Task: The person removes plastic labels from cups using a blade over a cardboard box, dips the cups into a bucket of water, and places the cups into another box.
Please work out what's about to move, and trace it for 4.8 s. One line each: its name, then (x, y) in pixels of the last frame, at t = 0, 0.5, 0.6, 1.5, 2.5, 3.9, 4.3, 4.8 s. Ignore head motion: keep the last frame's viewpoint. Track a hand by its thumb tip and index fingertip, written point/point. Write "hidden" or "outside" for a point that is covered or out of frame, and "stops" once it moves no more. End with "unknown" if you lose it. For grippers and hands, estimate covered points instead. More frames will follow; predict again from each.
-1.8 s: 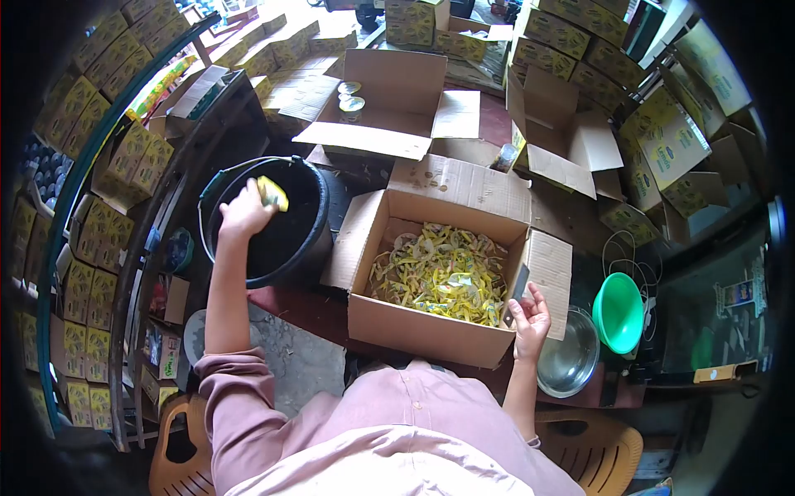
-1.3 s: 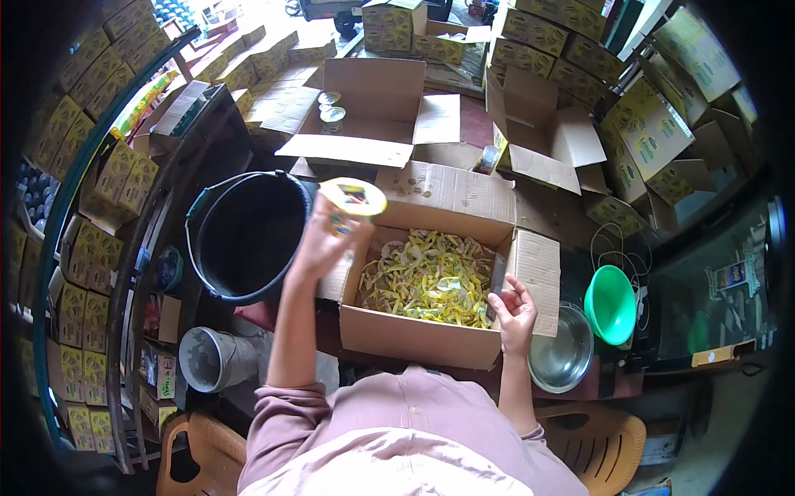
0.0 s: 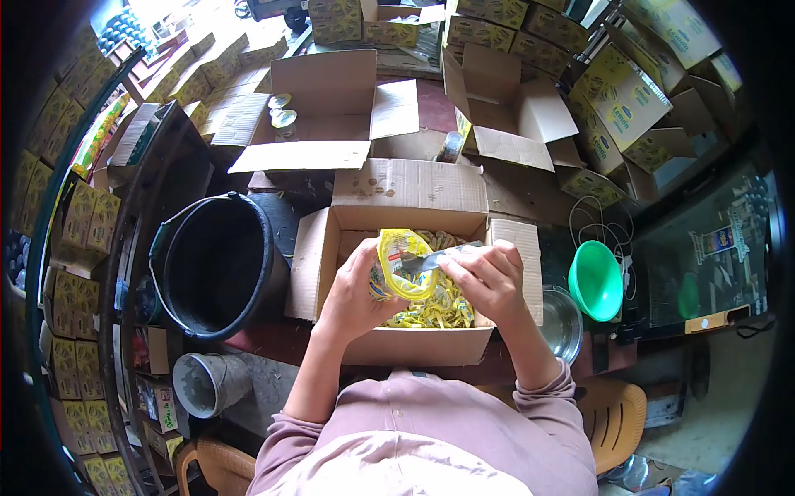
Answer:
clear plastic cup with yellow rim: (399, 268) (410, 271) (409, 271) (416, 301) (414, 271) (420, 284) (413, 300) (405, 316)
flat metal blade: (435, 259) (437, 263) (438, 263) (456, 271) (463, 255) (463, 264) (460, 265) (448, 274)
yellow printed plastic lid film: (406, 264) (416, 268) (415, 268) (427, 292) (424, 268) (430, 280) (430, 285) (423, 292)
left hand: (406, 295)/(391, 244) (418, 298)/(405, 253) (418, 299)/(405, 254) (422, 328)/(431, 289) (433, 295)/(407, 250) (429, 310)/(422, 268) (422, 322)/(426, 281) (397, 330)/(436, 317)
right hand: (453, 273)/(446, 261) (448, 275)/(438, 254) (452, 273)/(444, 250) (453, 282)/(445, 264) (457, 268)/(449, 245) (456, 278)/(451, 247) (451, 284)/(445, 254) (443, 293)/(436, 277)

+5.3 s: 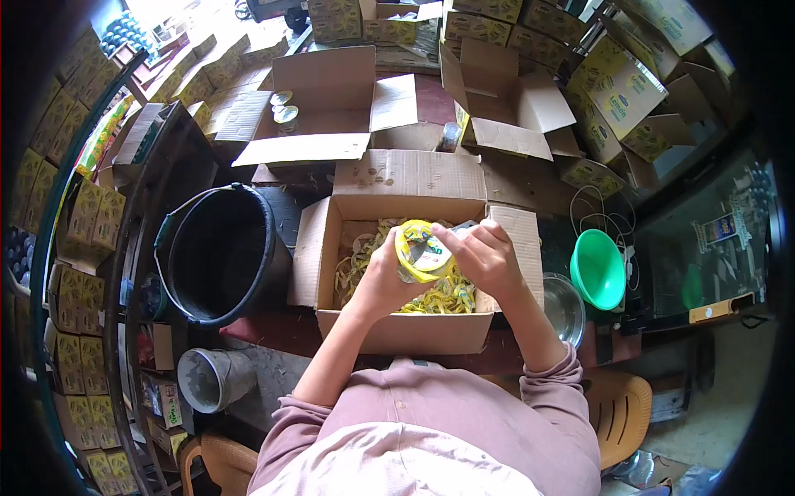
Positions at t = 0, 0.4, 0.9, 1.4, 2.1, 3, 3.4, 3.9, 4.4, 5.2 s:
clear plastic cup with yellow rim: (420, 254) (421, 257) (420, 269) (397, 276) (373, 301) (362, 284) (362, 286) (374, 250) (369, 251) (348, 232)
flat metal blade: (457, 231) (467, 231) (461, 238) (455, 230) (435, 239) hidden hidden hidden hidden (439, 237)
yellow printed plastic lid film: (427, 252) (430, 254) (429, 258) (422, 240) (406, 247) (395, 231) (455, 217) (457, 236) (463, 229) hidden
left hand: (438, 279)/(417, 230) (429, 284)/(414, 234) (431, 297)/(431, 252) (403, 309)/(422, 257) (367, 320)/(400, 313) (341, 288)/(397, 292) (333, 313)/(391, 299) (377, 296)/(389, 227) (372, 288)/(367, 206) (383, 264)/(352, 200)
right hand: (454, 248)/(440, 228) (460, 246)/(451, 218) (453, 256)/(446, 226) (443, 254)/(433, 221) (420, 267)/(407, 247) (407, 253)/(400, 245) (442, 227)/(448, 218) (470, 280)/(461, 225) (462, 273)/(472, 213) (437, 256)/(442, 244)

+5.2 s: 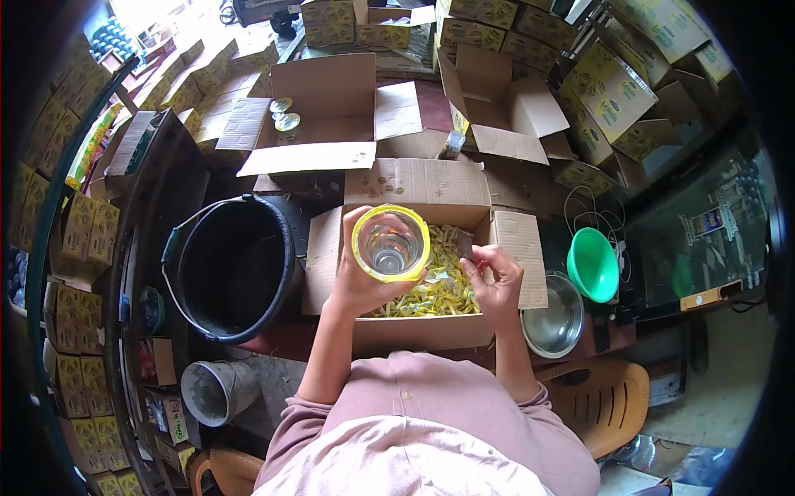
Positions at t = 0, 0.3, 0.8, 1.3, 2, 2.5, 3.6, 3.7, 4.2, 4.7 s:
clear plastic cup with yellow rim: (390, 247) (398, 245) (403, 244) (405, 251) (411, 262) (408, 259) (421, 276) stops
flat metal blade: (465, 247) (444, 246) (448, 239) (453, 243) (452, 244) (457, 250) stops
left hand: (423, 275)/(393, 217) (425, 270)/(388, 212) (426, 267)/(384, 214) (429, 283)/(399, 216) (428, 294)/(403, 224) (427, 292)/(400, 223) (432, 308)/(413, 231) (432, 311)/(417, 232) (430, 311)/(417, 232) (429, 315)/(429, 247)
right hand: (463, 264)/(468, 253) (442, 261)/(449, 251) (445, 257)/(449, 243) (450, 257)/(456, 245) (452, 265)/(454, 248) (454, 269)/(459, 256) stops

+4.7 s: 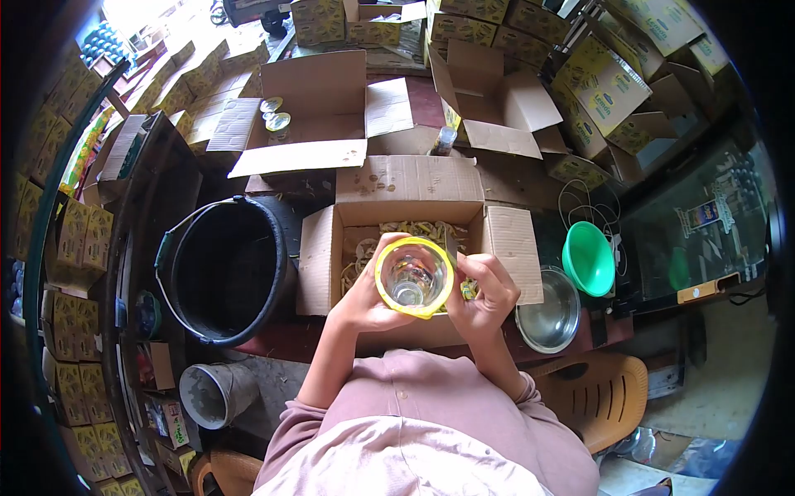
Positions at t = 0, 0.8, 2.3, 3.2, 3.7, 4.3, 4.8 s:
clear plastic cup with yellow rim: (414, 278) (402, 272) (408, 265) (413, 260) (419, 272) (405, 258) (413, 277)
left hand: (422, 315)/(420, 246) (429, 304)/(409, 237) (441, 298)/(415, 246) (434, 291)/(406, 231) (430, 304)/(416, 239) (431, 292)/(404, 228) (427, 309)/(413, 242)

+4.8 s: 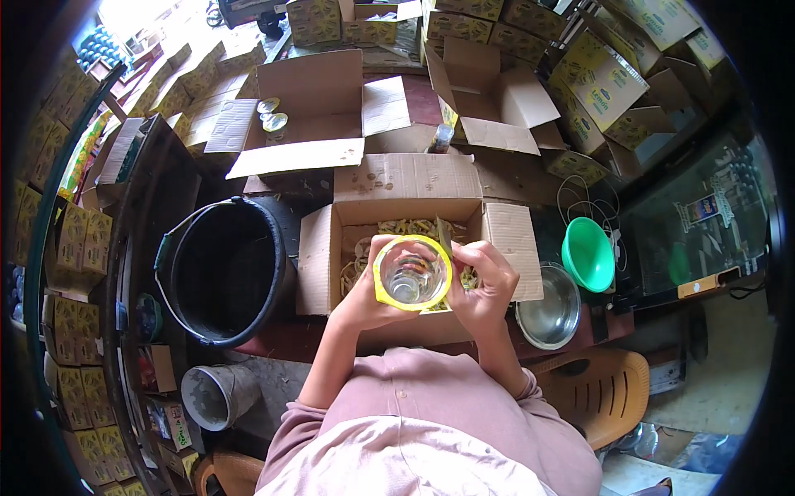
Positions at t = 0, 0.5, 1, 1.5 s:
clear plastic cup with yellow rim: (411, 274) (411, 247) (408, 251) (412, 255)
left hand: (426, 306)/(411, 239) (425, 280)/(412, 225) (431, 280)/(409, 222) (435, 286)/(409, 228)

